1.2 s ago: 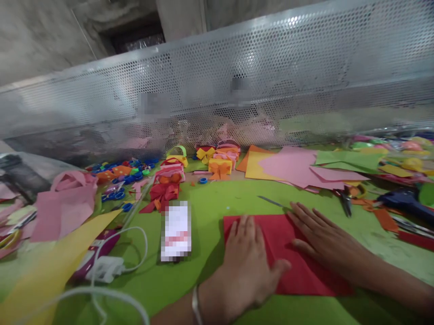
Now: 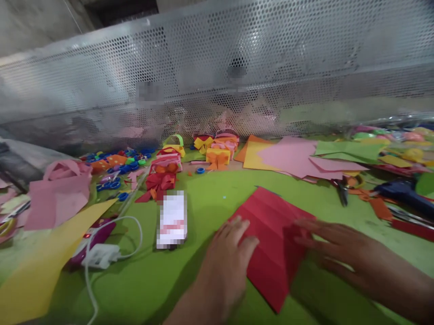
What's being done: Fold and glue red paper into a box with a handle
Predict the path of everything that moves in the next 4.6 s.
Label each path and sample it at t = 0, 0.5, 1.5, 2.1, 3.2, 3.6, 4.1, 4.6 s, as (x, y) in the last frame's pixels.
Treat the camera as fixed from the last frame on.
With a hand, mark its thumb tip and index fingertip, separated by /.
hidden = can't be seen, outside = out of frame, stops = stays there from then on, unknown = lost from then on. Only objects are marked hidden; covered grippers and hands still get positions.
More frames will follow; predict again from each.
red paper sheet: (270, 240) (266, 232) (263, 229) (266, 232) stops
left hand: (254, 254)/(258, 245) (248, 261)/(247, 253) (235, 240)/(229, 251) (236, 255)/(236, 258) (244, 251)/(240, 257) (242, 251)/(239, 261) (244, 254)/(238, 256) (245, 254)/(238, 255)
right hand: (317, 255)/(291, 242) (312, 264)/(288, 247) (306, 243)/(306, 251) (312, 263)/(304, 257) (294, 250)/(300, 266) (294, 254)/(300, 264) (298, 251)/(313, 260) (276, 293)/(269, 257)

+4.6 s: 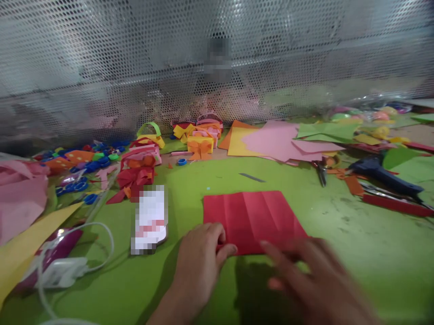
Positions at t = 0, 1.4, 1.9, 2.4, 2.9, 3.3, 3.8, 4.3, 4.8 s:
red paper sheet: (252, 222) (250, 223) (261, 233) (257, 222) (256, 222) (255, 219) (255, 218) (255, 219) (283, 252)
left hand: (230, 248)/(224, 251) (216, 254)/(224, 235) (222, 262)/(234, 245) (260, 297)/(257, 254) outside/(266, 273) outside/(264, 271) outside/(272, 268) outside/(271, 268) (261, 282)/(245, 263)
right hand: (261, 289)/(254, 250) (287, 264)/(271, 242) (306, 296)/(283, 286) (301, 291)/(280, 276) (285, 257)/(290, 264) (279, 249)/(284, 259) (279, 247)/(281, 258) (290, 252)/(304, 253) (301, 261)/(285, 243)

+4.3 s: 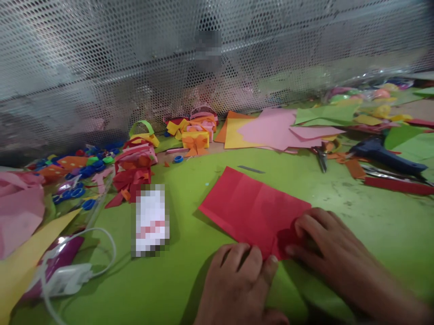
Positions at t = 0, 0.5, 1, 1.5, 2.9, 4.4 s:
red paper sheet: (255, 211) (285, 242) (248, 232) (284, 261) (286, 266) (287, 262)
left hand: outside/(274, 258) (264, 274)/(247, 254) (236, 255)/(237, 238) (269, 244)/(271, 223) (272, 239)/(266, 210) (278, 242)/(270, 208)
right hand: (292, 242)/(306, 241) (303, 249)/(287, 232) (308, 246)/(295, 224) (294, 212)/(286, 190) (292, 223)/(280, 220) (292, 219)/(278, 217)

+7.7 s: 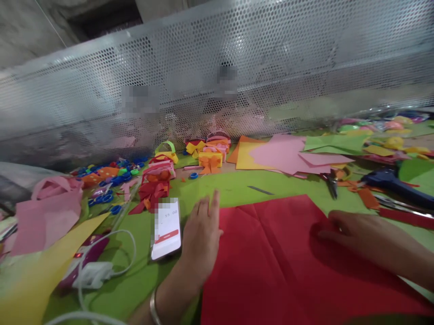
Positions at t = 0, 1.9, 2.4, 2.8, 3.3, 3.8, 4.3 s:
red paper sheet: (285, 260) (281, 262) (278, 252) (276, 243) (278, 239) (269, 241) (271, 242)
left hand: (214, 227)/(223, 199) (214, 225)/(217, 234) (208, 212)/(230, 207) (223, 264)/(228, 265) (265, 274)/(264, 262) (253, 274)/(253, 251) (248, 252)/(256, 258)
right hand: (321, 227)/(330, 228) (334, 218)/(311, 218) unknown

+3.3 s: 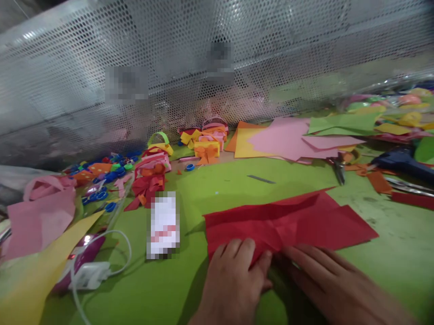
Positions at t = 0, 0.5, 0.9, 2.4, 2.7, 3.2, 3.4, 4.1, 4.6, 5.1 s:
red paper sheet: (279, 229) (270, 232) (273, 233) (273, 232) (265, 232) (265, 229) (267, 230) (263, 236) (262, 242) (268, 247)
left hand: (266, 266)/(265, 254) (254, 265)/(253, 243) (249, 246)/(257, 251) (227, 224)/(223, 204) (229, 212)/(226, 201) (234, 220)/(226, 203) (240, 227)/(233, 212) (240, 222)/(237, 211) (236, 219)/(242, 217) (244, 221)/(247, 221)
right hand: (310, 285)/(272, 264) (338, 238)/(306, 228) (326, 277)/(302, 272) (274, 190)/(276, 193) (272, 199)/(268, 194) (270, 189)/(270, 184) (270, 193)/(269, 189) (273, 204)/(267, 208) (271, 213)/(263, 206) (263, 227)/(262, 229)

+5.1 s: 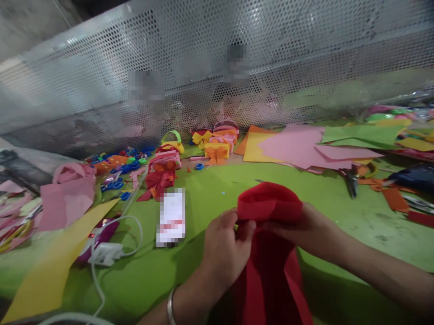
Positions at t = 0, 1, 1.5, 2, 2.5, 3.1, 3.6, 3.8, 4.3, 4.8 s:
red paper sheet: (269, 248) (275, 244) (283, 223) (280, 218) (280, 217) (284, 221) (277, 221) (285, 225) (281, 228) (288, 213)
left hand: (249, 221)/(251, 222) (258, 221)/(261, 213) (269, 223)/(271, 223) (274, 234)/(277, 227) (266, 221)/(268, 214) (259, 229)/(268, 213) (268, 227)/(273, 219) (271, 223)/(272, 229) (267, 236)/(261, 232) (269, 237)/(270, 229)
right hand: (266, 229)/(265, 231) (263, 219)/(268, 221) (271, 199)/(278, 195) (269, 213)/(262, 190) (269, 209)/(275, 210) (274, 207)/(274, 195) (292, 204)/(267, 202) (286, 205)/(276, 217) (294, 228)/(271, 236) (277, 215)/(267, 206)

